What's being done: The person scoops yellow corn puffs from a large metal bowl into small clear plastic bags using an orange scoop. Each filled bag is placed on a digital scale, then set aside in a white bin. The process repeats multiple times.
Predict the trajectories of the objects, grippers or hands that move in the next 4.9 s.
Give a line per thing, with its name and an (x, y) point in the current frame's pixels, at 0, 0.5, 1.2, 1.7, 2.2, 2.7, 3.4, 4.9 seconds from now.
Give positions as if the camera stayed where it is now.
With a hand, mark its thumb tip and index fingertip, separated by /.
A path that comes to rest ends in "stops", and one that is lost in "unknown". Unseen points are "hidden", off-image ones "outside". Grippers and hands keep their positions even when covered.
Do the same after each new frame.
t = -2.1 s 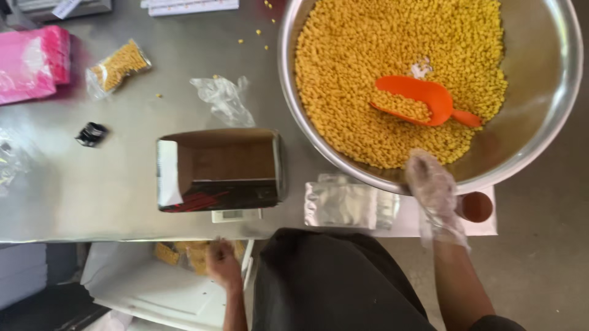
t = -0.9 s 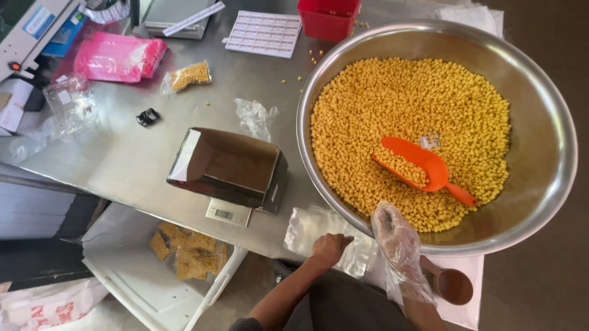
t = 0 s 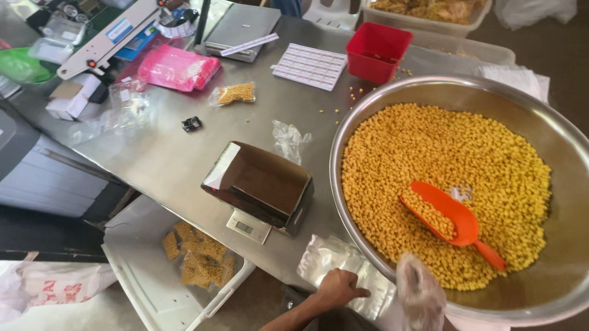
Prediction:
orange plastic scoop: (446, 216) (446, 216) (446, 216) (446, 216) (446, 216) (446, 216) (446, 216) (433, 214)
small clear plastic bag: (345, 272) (354, 276) (361, 285) (364, 287) (356, 279) (326, 264) (331, 262) (325, 273)
left hand: (372, 295)/(351, 291) (362, 310)/(348, 305) (356, 308)/(346, 308) (355, 307)/(348, 307) (358, 293)/(350, 294) (357, 300)/(349, 296) (352, 323)/(365, 281) (345, 274)/(346, 230)
right hand: (403, 267)/(407, 259) (363, 295)/(358, 296) (367, 301)/(366, 299) (374, 308)/(382, 310) (360, 284)/(357, 278) (330, 276)/(325, 275) (330, 277)/(321, 271) (454, 233)/(461, 240)

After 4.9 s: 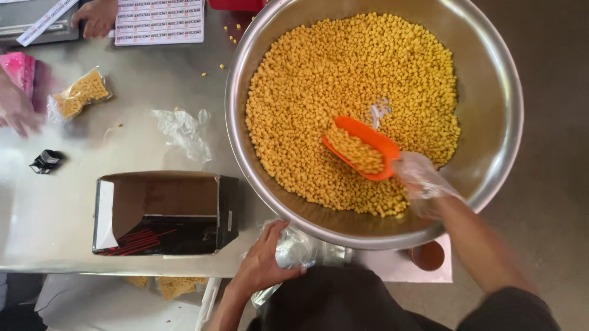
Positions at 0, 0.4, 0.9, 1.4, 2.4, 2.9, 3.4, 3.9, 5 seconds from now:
orange plastic scoop: (366, 150) (352, 144) (387, 135) (424, 126) (429, 111) (425, 117) (430, 124) (442, 142) (420, 138)
small clear plastic bag: (287, 257) (287, 249) (305, 194) (334, 140) (345, 140) (347, 139) (343, 144) (292, 135) (341, 151)
left hand: (302, 270)/(286, 221) (301, 264)/(285, 216) (321, 216)/(281, 158) (337, 162)/(327, 114) (346, 162)/(333, 118) (345, 162)/(334, 118) (343, 164)/(331, 121) (314, 150)/(278, 114) (340, 171)/(331, 129)
right hand: (391, 164)/(399, 165) (369, 136)/(372, 136) (423, 140)/(427, 137) (488, 123)/(491, 113) (546, 101)/(517, 81) (538, 104)/(518, 84) (548, 116)/(533, 92) (478, 117)/(479, 108) (487, 144)/(491, 120)

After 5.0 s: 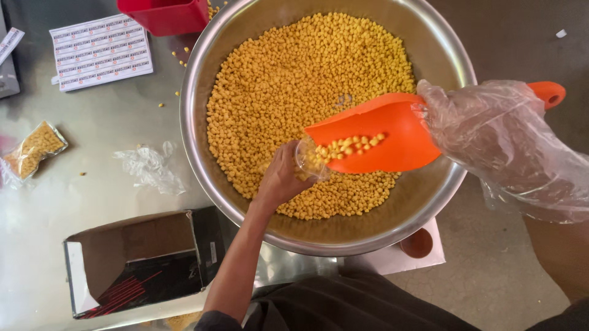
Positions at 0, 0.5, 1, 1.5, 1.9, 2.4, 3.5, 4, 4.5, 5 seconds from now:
orange plastic scoop: (387, 134) (391, 121) (364, 148) (413, 134) (416, 119) (321, 147) (327, 152) stops
small clear plastic bag: (312, 160) (268, 161) (265, 167) (317, 154) (312, 152) (298, 179) (286, 219) (323, 226) (314, 217) (322, 199)
left hand: (315, 180)/(298, 141) (290, 170)/(255, 141) (287, 182)/(247, 142) (321, 176)/(302, 136) (318, 171)/(291, 135) (317, 199)/(263, 171) (226, 248)/(227, 227) (275, 247)/(273, 213) (311, 208)/(324, 214) (331, 238)/(330, 188)
right hand: (450, 131)/(449, 106) (429, 104)/(439, 107) (389, 132)/(393, 128) (472, 128)/(476, 116) (473, 119)/(482, 106) (333, 211)/(322, 171) (274, 265)/(263, 248) (346, 246)/(344, 240) (361, 194)/(363, 180) (353, 221)/(355, 188)

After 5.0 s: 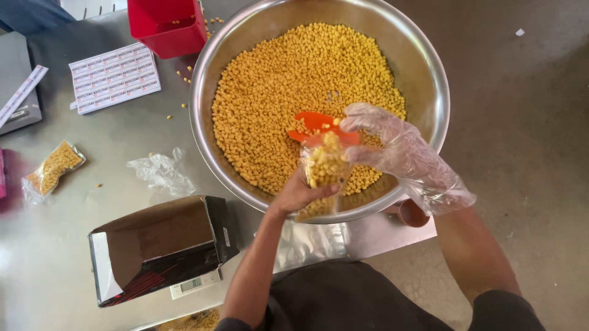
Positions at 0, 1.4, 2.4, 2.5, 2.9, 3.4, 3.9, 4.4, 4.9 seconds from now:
small clear plastic bag: (325, 167) (159, 227) (170, 218) (170, 218) (170, 218) (170, 218) (169, 218) (162, 244) (188, 239)
left hand: (337, 189)/(330, 152) (221, 327)/(214, 317) (181, 325)/(181, 327) (180, 320)/(182, 322) (182, 324)/(186, 327) outside outside (136, 254)/(102, 232) (152, 269)/(160, 261)
right hand: (352, 159)/(351, 131) (127, 239)/(129, 233) (287, 186)/(298, 185) (286, 188)/(294, 184) (281, 191)/(289, 190) (157, 231)/(154, 213) (140, 219)/(140, 202) (134, 241)/(133, 240) (197, 253)/(178, 249)

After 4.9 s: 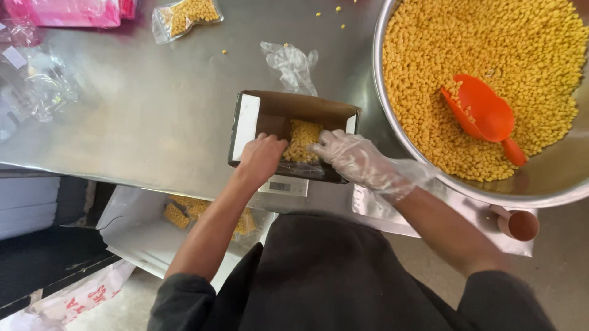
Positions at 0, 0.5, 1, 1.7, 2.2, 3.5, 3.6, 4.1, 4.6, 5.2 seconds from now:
small clear plastic bag: (304, 144) (302, 143) (323, 152) (331, 156) (344, 180) (268, 237) (253, 256) hidden hidden hidden
large metal bowl of corn puffs: (502, 78) (502, 78) (502, 78) (502, 78) (502, 78) (502, 78) (502, 78) (502, 78) (514, 85) (508, 82)
left hand: (272, 154)/(280, 151) (276, 145)/(282, 145) (309, 129)/(308, 124) (348, 141)/(345, 134) (343, 151)/(350, 145) (266, 258)/(242, 263) (249, 258)/(227, 269) (322, 240)/(317, 233) (407, 174)/(408, 180) (438, 209)/(414, 192)
right hand: (335, 159)/(315, 148) (322, 149)/(309, 129) (351, 120)/(344, 121) (357, 147)/(365, 144) (392, 141)/(399, 145) (269, 241)/(272, 229) (270, 244)/(275, 237) (367, 230)/(368, 229) (582, 186)/(562, 189) (528, 210)/(500, 217)

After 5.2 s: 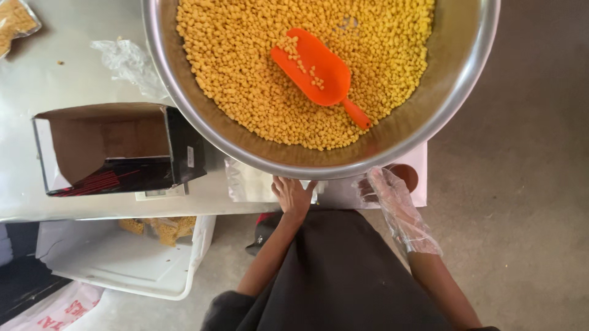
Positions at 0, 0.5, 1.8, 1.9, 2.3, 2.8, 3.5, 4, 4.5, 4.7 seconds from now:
small clear plastic bag: (267, 186) (267, 186) (280, 201) (285, 200) (293, 192) (233, 223) (191, 259) (216, 280) (234, 238) (243, 212)
left hand: (316, 178)/(289, 167) (305, 185)/(289, 192) (317, 216)/(313, 213) (316, 216)/(312, 215) (303, 212)/(299, 217) (276, 241)/(274, 235) (226, 285)/(215, 250) (229, 299)/(228, 262) (234, 254)/(223, 210) (251, 223)/(233, 177)
right hand: (372, 169)/(364, 177) (329, 203)/(338, 200) (317, 211)/(319, 210) (316, 210)/(323, 209) (316, 205)/(318, 200) (254, 235)/(250, 230) (203, 270)/(198, 268) (223, 293)/(216, 292) (326, 131)/(343, 120) (327, 103)/(338, 104)

